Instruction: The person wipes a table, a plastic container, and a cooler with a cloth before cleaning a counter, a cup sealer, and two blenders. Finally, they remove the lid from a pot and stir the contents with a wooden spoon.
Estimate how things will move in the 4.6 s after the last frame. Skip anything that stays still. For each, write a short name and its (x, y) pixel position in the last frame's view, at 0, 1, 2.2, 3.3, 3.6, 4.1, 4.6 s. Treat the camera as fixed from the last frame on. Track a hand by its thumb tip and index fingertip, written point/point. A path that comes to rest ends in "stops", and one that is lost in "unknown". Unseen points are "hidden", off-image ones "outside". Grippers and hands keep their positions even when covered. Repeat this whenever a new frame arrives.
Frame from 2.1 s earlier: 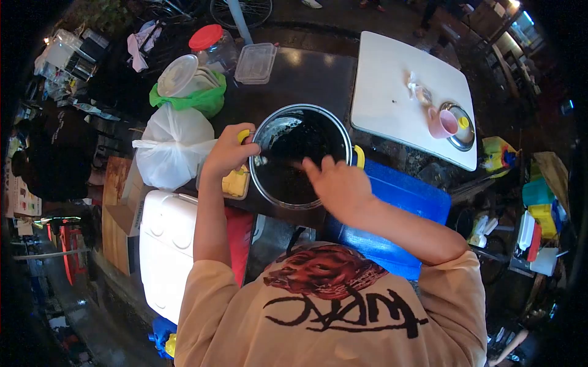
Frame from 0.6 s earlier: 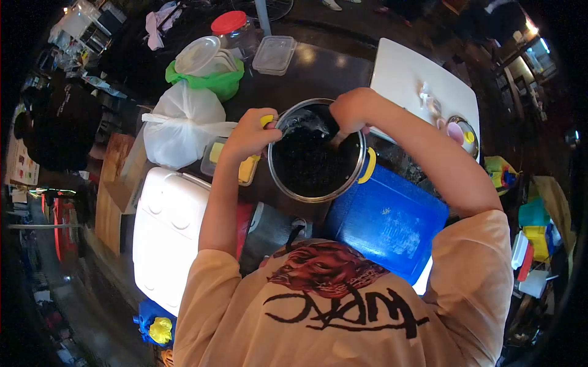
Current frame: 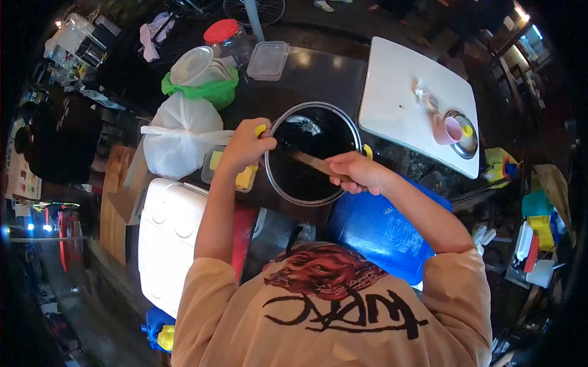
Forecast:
steel pot with yellow handles: (313, 154) (314, 150) (318, 150) stops
wooden spoon: (314, 163) (337, 131) (325, 177) (353, 128) (324, 181) (339, 121) (339, 142)
left hand: (275, 144)/(264, 141) (276, 142)/(266, 138) (282, 137)/(273, 135) (285, 137)/(276, 133) stops
right hand: (334, 165)/(324, 164) (372, 157)/(353, 135) (360, 185)/(338, 171) (385, 136)/(367, 122) (361, 185)/(337, 176) (372, 131)/(355, 119) (353, 138)/(349, 135)

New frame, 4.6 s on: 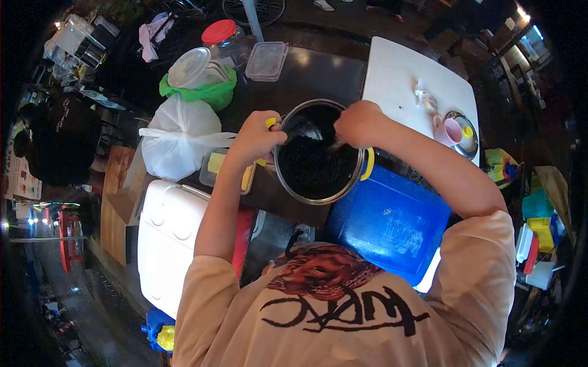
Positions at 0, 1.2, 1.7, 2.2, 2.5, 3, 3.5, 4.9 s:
wooden spoon: (337, 145) (308, 178) (347, 153) (319, 159) (350, 137) (319, 166) (324, 139) hidden
right hand: (351, 141)/(347, 138) (323, 201)/(309, 176) (366, 165)/(361, 162) (339, 169)/(326, 161) (366, 153)/(364, 141) (341, 178)/(334, 162) (345, 161)/(336, 142) (356, 150)/(358, 147)

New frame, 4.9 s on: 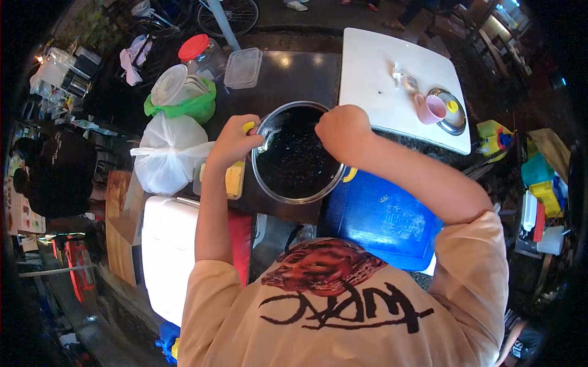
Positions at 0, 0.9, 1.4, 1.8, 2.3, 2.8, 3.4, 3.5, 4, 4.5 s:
wooden spoon: hidden (319, 159) (303, 183) (327, 143) (315, 178) (323, 121) (329, 151) (323, 159) (326, 121) (307, 177)
left hand: (260, 141)/(257, 137) (264, 141)/(253, 140) (265, 143)/(256, 142) (266, 139)/(257, 138) stops
right hand: (332, 138)/(334, 135) (338, 165)/(327, 158) (340, 191)/(321, 176) (353, 148)/(344, 136) (344, 183)/(338, 176) (352, 131)/(344, 121) (343, 146)/(342, 148) (339, 157)/(331, 161) (347, 133)/(344, 126) (322, 179)/(320, 188)

